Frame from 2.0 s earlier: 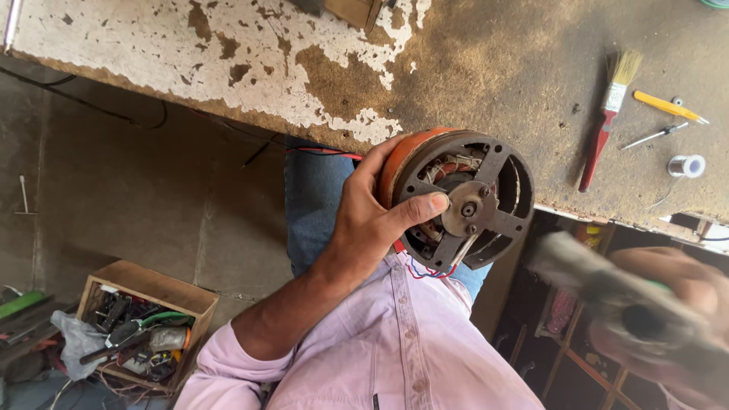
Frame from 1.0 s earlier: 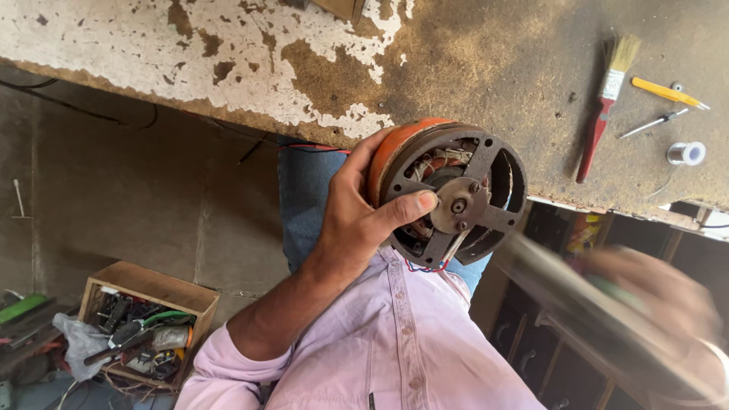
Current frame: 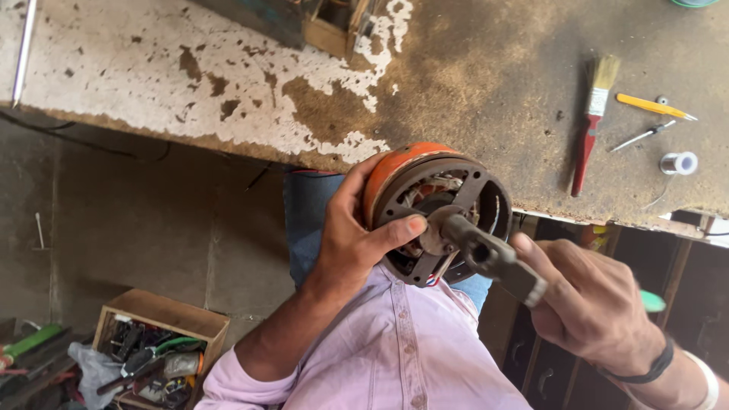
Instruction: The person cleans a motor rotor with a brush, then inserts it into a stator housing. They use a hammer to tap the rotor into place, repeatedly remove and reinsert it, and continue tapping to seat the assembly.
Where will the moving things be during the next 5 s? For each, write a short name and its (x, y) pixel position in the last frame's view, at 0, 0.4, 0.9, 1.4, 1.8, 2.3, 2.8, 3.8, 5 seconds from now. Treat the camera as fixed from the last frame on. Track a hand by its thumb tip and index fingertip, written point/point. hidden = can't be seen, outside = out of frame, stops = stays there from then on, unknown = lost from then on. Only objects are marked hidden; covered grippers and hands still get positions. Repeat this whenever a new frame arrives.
orange electric motor assembly: (436, 212) (428, 202) (427, 209) (427, 211) (422, 211) (424, 209) (426, 204) (432, 211) (446, 234)
hammer with green handle: (535, 271) (542, 266) (609, 324) (623, 324) (522, 259) (529, 261) (526, 259) (629, 326) (622, 177)
left hand: (417, 221)/(399, 155) (415, 214)/(396, 157) (410, 214)/(394, 155) (411, 215)/(396, 158) (410, 214)/(395, 159) (413, 213)/(399, 159) (415, 215)/(400, 160) (412, 222)/(398, 162) (424, 259)/(410, 173)
right hand: (537, 276)/(531, 236) (530, 283)/(521, 238) (543, 290)/(541, 236) (538, 298)/(532, 248) (538, 275)/(524, 238) (527, 272)/(515, 231) (519, 278)/(512, 237) (520, 275)/(517, 227) (582, 145)/(600, 112)

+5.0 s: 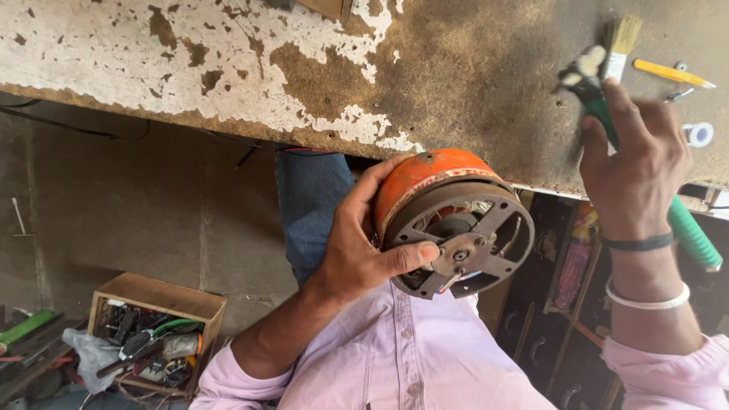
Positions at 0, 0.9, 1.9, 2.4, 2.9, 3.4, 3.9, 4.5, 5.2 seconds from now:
orange electric motor assembly: (452, 222) (451, 224) (446, 216) (461, 230) (578, 315) (586, 315) (496, 191) (470, 204) (459, 193)
hammer with green handle: (632, 154) (597, 162) stops
left hand: (430, 251)/(410, 156) (376, 196)/(407, 182) (394, 205)/(416, 194) (421, 278)/(420, 207) (550, 370)/(598, 373) (516, 344)/(535, 277) (417, 193)/(459, 120) (382, 192)/(451, 153) (391, 211)/(432, 184)
right hand: (595, 121)/(617, 84) (499, 242)/(512, 160) (454, 267)/(468, 215) (463, 258)/(489, 228) (548, 241)/(600, 202) (526, 252)/(574, 210) (494, 260)/(538, 199) (471, 268)/(502, 207) (452, 232)/(492, 184)

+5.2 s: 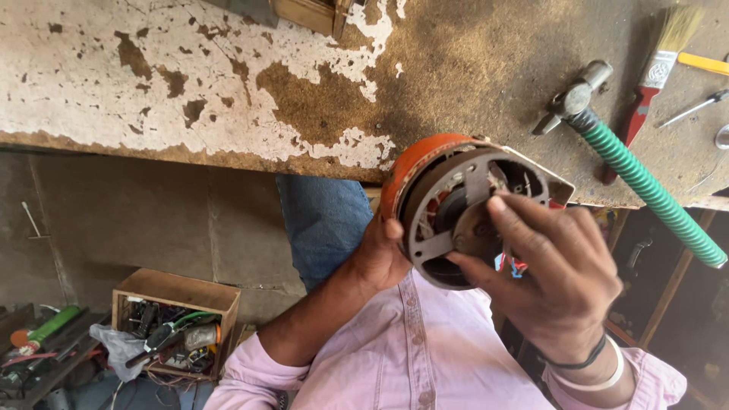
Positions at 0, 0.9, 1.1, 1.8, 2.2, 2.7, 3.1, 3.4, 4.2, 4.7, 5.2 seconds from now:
orange electric motor assembly: (467, 208) (480, 217) (484, 222) (478, 261) (483, 271) (493, 282) (470, 285) (430, 292) (410, 237) (412, 233) (434, 229)
left hand: (392, 227)/(438, 190) (407, 220)/(452, 188) (404, 205)/(449, 181) (405, 220)/(469, 197) (399, 229)/(468, 217) (413, 252)/(481, 220) (398, 276)/(442, 233) (369, 292)/(405, 245) (383, 230)/(392, 206) (394, 248)/(384, 196) (388, 222)/(393, 208)
right hand: (458, 254)/(503, 207) (454, 268)/(504, 233) (454, 279)/(485, 236) (500, 337)/(504, 255) (478, 341)/(514, 254) (471, 329)/(530, 273) (454, 343)/(514, 292) (414, 347)/(474, 297) (447, 230)/(436, 199) (427, 247)/(441, 186) (436, 253)/(464, 187)

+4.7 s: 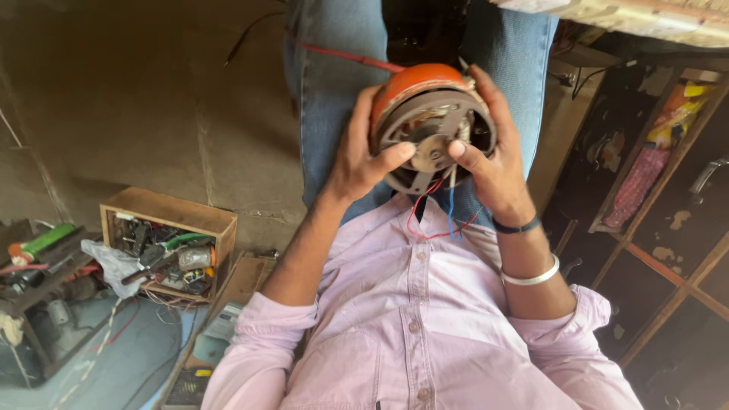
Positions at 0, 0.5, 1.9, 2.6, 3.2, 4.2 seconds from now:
orange electric motor assembly: (432, 129) (462, 118) (469, 109) (475, 116) (483, 120) (461, 132)
left hand: (407, 147)/(395, 83) (399, 108)/(407, 99) (422, 86)/(437, 73) (447, 121)/(444, 73) (440, 153)/(440, 84) (433, 154)/(427, 88)
right hand: (451, 141)/(474, 64) (465, 144)/(508, 58) (463, 166)/(488, 110) (462, 169)/(495, 116) (455, 171)/(504, 126) outside

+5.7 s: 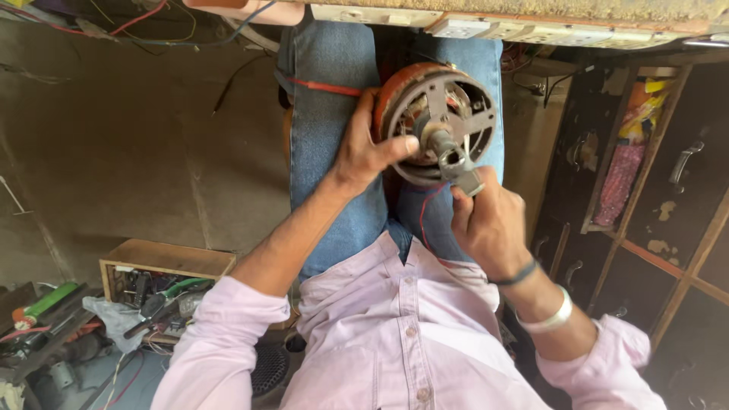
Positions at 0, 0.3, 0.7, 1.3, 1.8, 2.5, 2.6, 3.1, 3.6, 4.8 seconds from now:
hammer with green handle: (469, 186) (508, 193) (482, 174) (516, 226) (478, 188) (479, 173) (491, 177) (476, 184) (467, 181) (479, 182)
right hand: (467, 192)/(476, 185) (478, 190)/(480, 191) (476, 177)/(478, 162) (506, 231)/(520, 202) (477, 205)/(489, 163) (482, 190)/(496, 145) (489, 197)/(505, 151) (484, 199)/(500, 154) (474, 198)/(490, 160) (477, 193)/(491, 149)

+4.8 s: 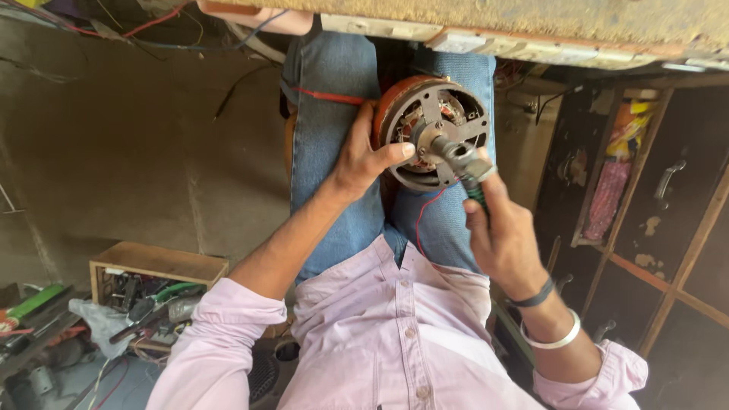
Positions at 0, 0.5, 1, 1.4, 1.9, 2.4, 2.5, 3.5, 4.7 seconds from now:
orange electric motor assembly: (431, 132) (425, 138) (417, 126) (416, 125) (414, 131) (412, 132) (416, 126) (411, 130) (402, 170)
hammer with green handle: (475, 190) (492, 207) (469, 173) (473, 162) (471, 172) (468, 174) (466, 168) (457, 175) outside
left hand: (406, 150)/(400, 106) (395, 152)/(395, 103) (388, 142)/(383, 104) (394, 143)/(381, 107) (395, 148)/(382, 112) (395, 151)/(381, 116) (395, 151)/(381, 115) (388, 151)/(379, 118) (363, 168)/(376, 147)
right hand: (473, 200)/(487, 159) (490, 213)/(502, 168) (483, 197)/(471, 147) (476, 187)/(478, 143) (470, 192)/(473, 145) (471, 196)/(478, 149) (468, 190)/(476, 140) (463, 197)/(467, 151) (590, 45)/(590, 23)

